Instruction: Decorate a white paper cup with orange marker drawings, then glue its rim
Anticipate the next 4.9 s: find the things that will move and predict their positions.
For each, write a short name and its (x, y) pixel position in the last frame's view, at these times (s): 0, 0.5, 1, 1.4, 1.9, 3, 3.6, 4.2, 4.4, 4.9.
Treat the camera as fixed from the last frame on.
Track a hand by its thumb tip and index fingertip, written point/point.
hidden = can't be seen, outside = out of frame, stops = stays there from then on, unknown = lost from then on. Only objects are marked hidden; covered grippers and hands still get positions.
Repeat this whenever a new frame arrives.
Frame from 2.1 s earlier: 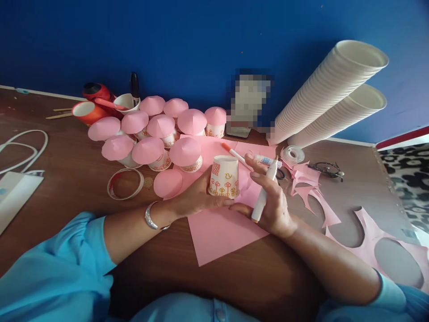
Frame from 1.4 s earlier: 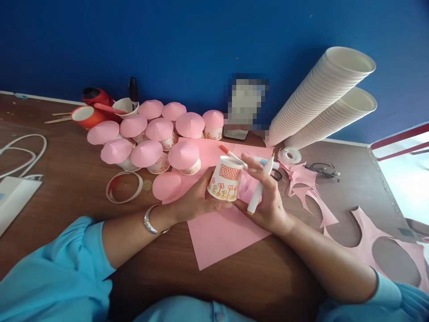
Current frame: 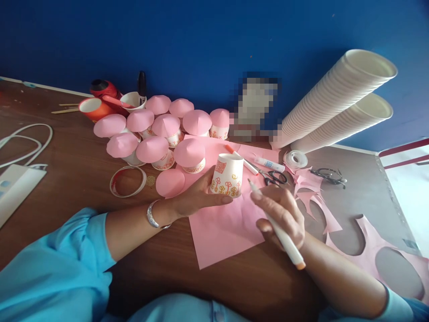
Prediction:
white marker with orange end: (276, 224) (266, 227) (264, 225) stops
right hand: (260, 222)/(251, 191) (248, 215)/(245, 205) (246, 211)/(244, 202) (248, 211)/(243, 204) (245, 215)/(241, 209) (246, 213)/(243, 207) (247, 210)/(243, 205) stops

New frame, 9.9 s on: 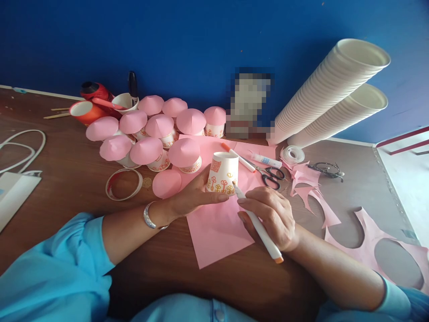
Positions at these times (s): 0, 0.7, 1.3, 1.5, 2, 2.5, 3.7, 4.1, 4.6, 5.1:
white paper cup with orange drawings: (223, 174) (223, 173) (223, 176) (223, 177) (222, 182) (213, 178) (216, 169) stops
white marker with orange end: (258, 224) (266, 177) (253, 181) (255, 180) (288, 248) (266, 224) (251, 214) (249, 225) (258, 211) (253, 226)
left hand: (232, 197)/(234, 172) (227, 198)/(232, 171) (233, 200)/(229, 172) (230, 200)/(233, 173) (231, 209)/(227, 179) (230, 203)/(227, 172) (230, 189)/(219, 170) (229, 192)/(221, 171) (227, 188)/(224, 169) (226, 194)/(223, 166)
right hand: (241, 212)/(238, 204) (248, 185)/(254, 168) (234, 196)/(243, 172) (228, 196)/(242, 174) (266, 238)/(256, 210) (243, 211)/(247, 198) (234, 204)/(229, 195) (230, 211)/(226, 203) (237, 202)/(237, 193) (231, 210)/(228, 206)

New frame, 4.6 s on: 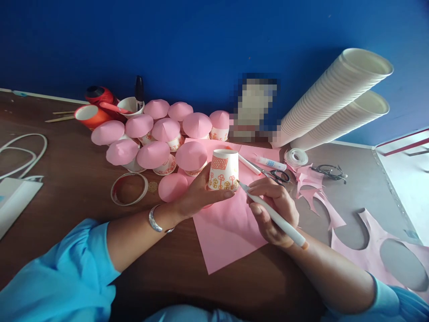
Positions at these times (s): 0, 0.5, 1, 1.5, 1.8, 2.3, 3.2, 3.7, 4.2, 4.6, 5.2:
white paper cup with orange drawings: (224, 171) (226, 173) (226, 171) (228, 171) (229, 171) (230, 173) (230, 173) (230, 173) (229, 166) (231, 178) (238, 177)
white marker with orange end: (272, 215) (267, 230) (265, 231) (272, 232) (271, 227) (270, 227) (269, 226) (270, 227) (273, 223) (270, 191) (269, 185)
left hand: (238, 192)/(232, 172) (236, 198)/(230, 170) (236, 194)/(232, 165) (236, 192)/(235, 166) (236, 194)/(236, 172) (237, 196)/(235, 174) (236, 198)/(235, 175) (235, 195)/(236, 175) (227, 185)/(237, 173) (242, 205)/(238, 176) (233, 195)/(242, 172)
right hand: (250, 205)/(249, 197) (243, 214)/(241, 210) (242, 218)/(242, 210) (248, 219)/(245, 213) (247, 213)/(245, 207) (246, 213)/(244, 207) (245, 211)/(244, 207) (246, 212)/(245, 207) (253, 220)/(245, 205) (238, 200)/(257, 173) (240, 199)/(258, 171)

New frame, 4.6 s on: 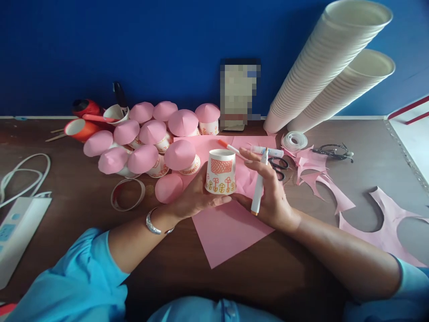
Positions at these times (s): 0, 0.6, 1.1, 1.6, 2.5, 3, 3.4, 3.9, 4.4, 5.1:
white paper cup with orange drawings: (221, 173) (229, 170) (229, 175) (226, 173) (228, 173) (225, 173) (220, 174) (230, 177) (225, 180) (207, 144)
white marker with orange end: (260, 182) (259, 176) (257, 180) (255, 180) (258, 180) (255, 179) (254, 177) (252, 182) (254, 180) (248, 183)
left hand: (233, 199)/(229, 170) (223, 191)/(232, 166) (232, 202)/(230, 167) (234, 200)/(224, 166) (233, 197)/(230, 169) (235, 199)/(233, 168) (237, 202)/(225, 170) (235, 198)/(224, 161) (233, 192)/(234, 168) (210, 148)/(208, 134)
right hand: (230, 195)/(243, 165) (233, 193)/(246, 162) (231, 194)/(242, 165) (230, 193)/(241, 164) (233, 189)/(247, 159) (232, 187)/(243, 157) (231, 190)/(241, 157) (230, 192)/(243, 154) (241, 185)/(244, 159) (243, 183)/(232, 174)

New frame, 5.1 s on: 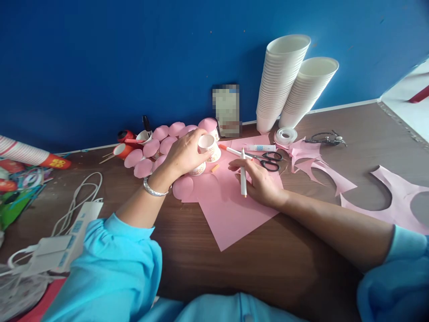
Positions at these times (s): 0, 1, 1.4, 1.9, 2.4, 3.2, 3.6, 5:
white paper cup with orange drawings: (208, 148) (218, 184) (222, 192) stops
white marker with orange end: (243, 174) (246, 170) (248, 169) (254, 161) (251, 160) (250, 162) (249, 162) (240, 174)
small orange marker cap: (215, 167) (216, 165) (217, 165) (221, 159) (224, 160) (224, 161) (224, 161) (228, 171)
left hand: (210, 150)/(208, 140) (218, 189)/(220, 171) (206, 171)/(214, 170) (221, 162)/(221, 160) (224, 160)/(219, 157) (226, 162)/(220, 161) (223, 161)/(218, 159) (232, 170)/(227, 171)
right hand: (240, 175)/(229, 167) (246, 169)/(231, 167) (241, 168)/(231, 157) (242, 160)/(241, 162) (244, 157)/(243, 160) (239, 163)/(239, 162) (242, 159)/(240, 162) (238, 169)/(240, 176)

